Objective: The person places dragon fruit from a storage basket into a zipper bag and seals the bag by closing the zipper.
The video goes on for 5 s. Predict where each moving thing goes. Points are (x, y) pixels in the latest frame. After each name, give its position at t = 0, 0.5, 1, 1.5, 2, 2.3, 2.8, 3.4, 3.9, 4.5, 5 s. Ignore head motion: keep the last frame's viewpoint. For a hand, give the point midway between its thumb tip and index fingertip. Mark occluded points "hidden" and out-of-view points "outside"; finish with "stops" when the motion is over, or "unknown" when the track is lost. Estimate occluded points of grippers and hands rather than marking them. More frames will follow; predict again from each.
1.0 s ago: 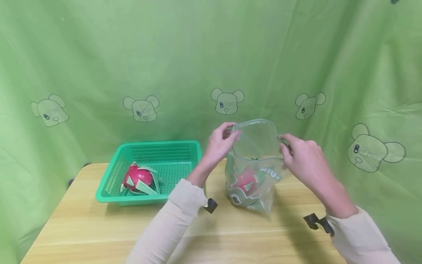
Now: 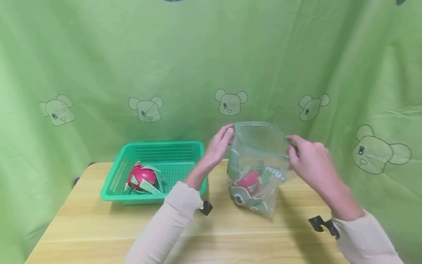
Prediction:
left hand: (242, 125) (230, 131) (211, 136) (195, 141) (183, 147) (179, 151) (170, 168) (162, 176) (157, 176) stops

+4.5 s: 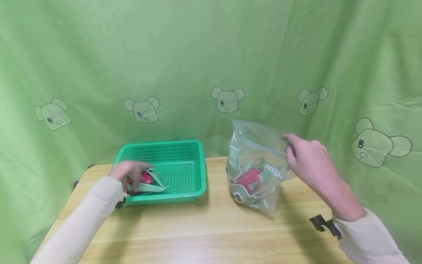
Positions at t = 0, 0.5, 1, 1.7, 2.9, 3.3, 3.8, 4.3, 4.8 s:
pink dragon fruit with green leaves: (141, 180) (141, 181) (140, 182) (141, 182) (142, 170) (143, 167) (147, 163) (149, 158) (156, 153)
left hand: (155, 177) (157, 177) (156, 178) (158, 180) (161, 164) (160, 159) (160, 154) (159, 148) (166, 143)

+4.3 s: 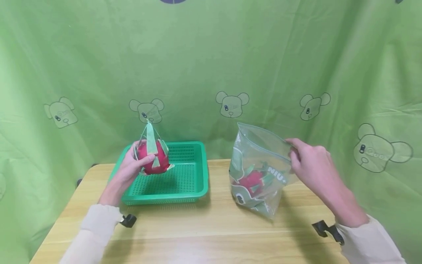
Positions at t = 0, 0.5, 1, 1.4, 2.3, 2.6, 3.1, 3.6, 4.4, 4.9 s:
clear plastic zipper bag: (258, 169) (259, 170) (258, 170) (257, 170) (255, 171) (254, 173) (252, 173) (254, 174) (259, 178) (262, 179)
pink dragon fruit with green leaves: (154, 157) (162, 152) (177, 142) (183, 137) (222, 115) (236, 114) (249, 127) (249, 137) (253, 137) (259, 140)
left hand: (163, 148) (171, 143) (184, 135) (190, 128) (226, 106) (240, 107) (257, 117) (260, 129) (266, 130) (271, 135)
right hand: (298, 145) (298, 144) (297, 143) (295, 142) (294, 140) (292, 138) (288, 138) (288, 137) (288, 149) (289, 151)

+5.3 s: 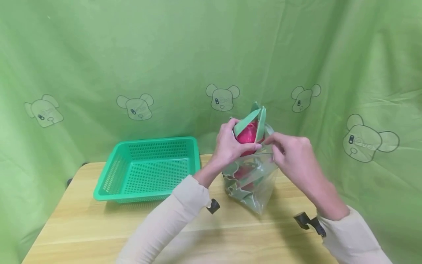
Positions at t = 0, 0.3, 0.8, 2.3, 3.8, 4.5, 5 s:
clear plastic zipper bag: (251, 174) (251, 174) (252, 174) (251, 172) (250, 159) (247, 146) (237, 134)
pink dragon fruit with green leaves: (249, 136) (248, 138) (252, 140) (249, 161) (246, 161) (243, 153) (233, 141)
left hand: (261, 135) (260, 139) (265, 137) (259, 154) (235, 120) (232, 108) (219, 102)
right hand: (280, 144) (279, 139) (283, 132) (284, 134) (302, 131) (296, 115) (280, 105)

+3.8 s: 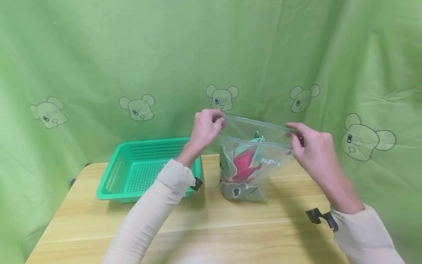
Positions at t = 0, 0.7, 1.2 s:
clear plastic zipper bag: (249, 158) (246, 146) (236, 134)
pink dragon fruit with green leaves: (245, 161) (242, 152) (233, 141)
left hand: (234, 120) (231, 109) (219, 103)
right hand: (300, 130) (294, 115) (278, 105)

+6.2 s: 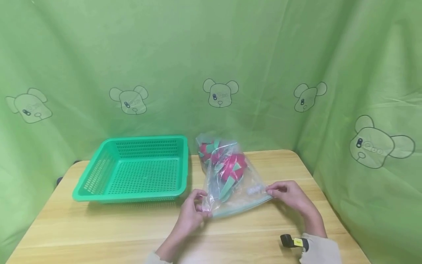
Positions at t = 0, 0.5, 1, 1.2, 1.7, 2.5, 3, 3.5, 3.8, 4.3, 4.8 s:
clear plastic zipper bag: (228, 179) (228, 179) (223, 177) (223, 176) (220, 173) (224, 179) stops
left hand: (219, 204) (212, 201) (210, 199) (211, 197) (207, 193) (208, 198) (219, 202) (264, 219) (272, 215) (273, 200) (275, 198)
right hand: (276, 190) (274, 195) (251, 195) (244, 189) (246, 189) (273, 197) (277, 198) stops

